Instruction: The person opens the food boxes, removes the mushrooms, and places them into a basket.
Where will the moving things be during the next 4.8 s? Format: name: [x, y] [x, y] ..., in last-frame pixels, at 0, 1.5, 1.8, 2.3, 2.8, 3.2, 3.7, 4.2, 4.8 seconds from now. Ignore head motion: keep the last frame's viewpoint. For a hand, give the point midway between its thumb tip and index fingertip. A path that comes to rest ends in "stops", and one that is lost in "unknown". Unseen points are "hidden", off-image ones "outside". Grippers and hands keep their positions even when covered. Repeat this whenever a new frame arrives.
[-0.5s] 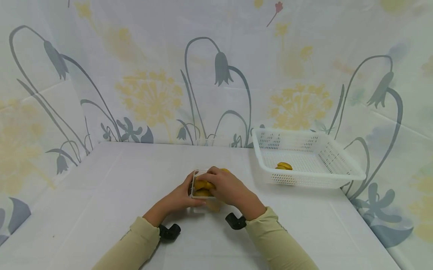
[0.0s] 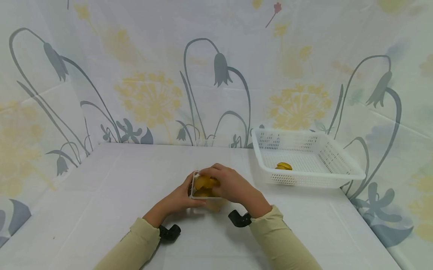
yellow-brown mushroom: [206, 182] [226, 165] [233, 161] [249, 154] [262, 149] [272, 147] [283, 147] [290, 150] [294, 155]
right hand: [209, 181] [227, 164] [235, 160] [249, 154] [263, 149] [274, 147] [287, 146] [294, 149] [297, 153]

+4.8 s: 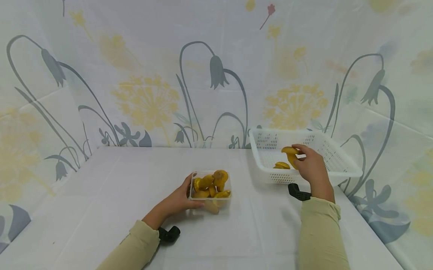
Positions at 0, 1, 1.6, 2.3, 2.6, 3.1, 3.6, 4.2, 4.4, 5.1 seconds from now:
right hand: [294, 152] [298, 155] [294, 154] [277, 151] [270, 152] [260, 153] [248, 157] [235, 163] [231, 165] [218, 171]

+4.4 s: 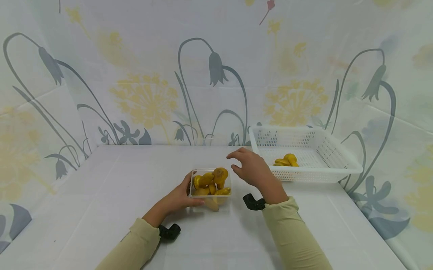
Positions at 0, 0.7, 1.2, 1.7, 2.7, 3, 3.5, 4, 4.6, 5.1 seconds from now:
yellow-brown mushroom: [204, 180] [204, 180] [204, 180] [204, 180] [202, 182] [202, 182] [202, 177] [204, 173] [212, 167] [221, 161]
right hand: [231, 163] [218, 169] [213, 173] [212, 175] [207, 183] [206, 183] [208, 176] [211, 171] [221, 162] [230, 156]

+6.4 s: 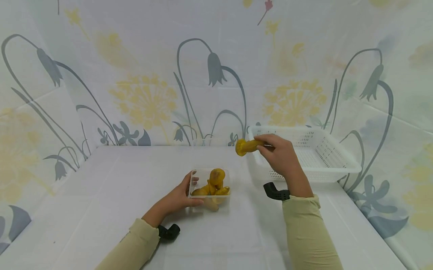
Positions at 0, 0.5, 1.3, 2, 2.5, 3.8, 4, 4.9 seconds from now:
yellow-brown mushroom: [247, 147] [259, 143] [268, 145] [269, 152] [269, 155] [266, 161] stops
right hand: [257, 143] [270, 139] [279, 141] [276, 148] [275, 153] [267, 155] [263, 155] [249, 159]

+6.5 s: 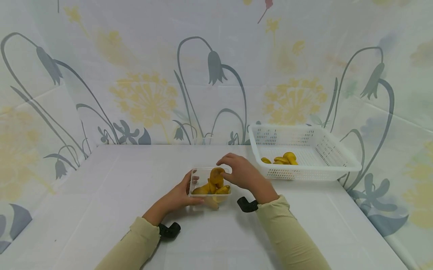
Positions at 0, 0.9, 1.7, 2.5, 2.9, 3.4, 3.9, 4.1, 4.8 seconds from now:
yellow-brown mushroom: [217, 176] [217, 176] [217, 176] [217, 174] [218, 170] [226, 160] [239, 153] [243, 151] [261, 145]
right hand: [221, 170] [215, 175] [216, 175] [217, 173] [218, 168] [228, 158] [241, 150] [246, 148] [265, 141]

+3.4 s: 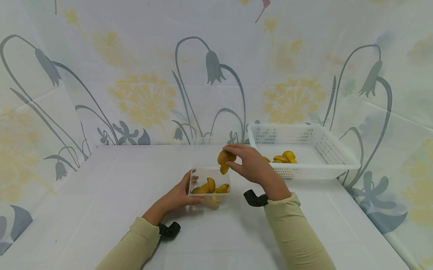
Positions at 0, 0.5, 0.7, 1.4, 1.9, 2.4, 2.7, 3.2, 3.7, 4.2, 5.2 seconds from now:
yellow-brown mushroom: [225, 160] [237, 152] [242, 150] [260, 144] [271, 142] [279, 144] [285, 145] [291, 150] [297, 153] [299, 156] [289, 157]
right hand: [227, 157] [239, 149] [244, 147] [264, 140] [275, 137] [285, 137] [290, 138] [296, 142] [301, 146] [301, 150] [296, 151]

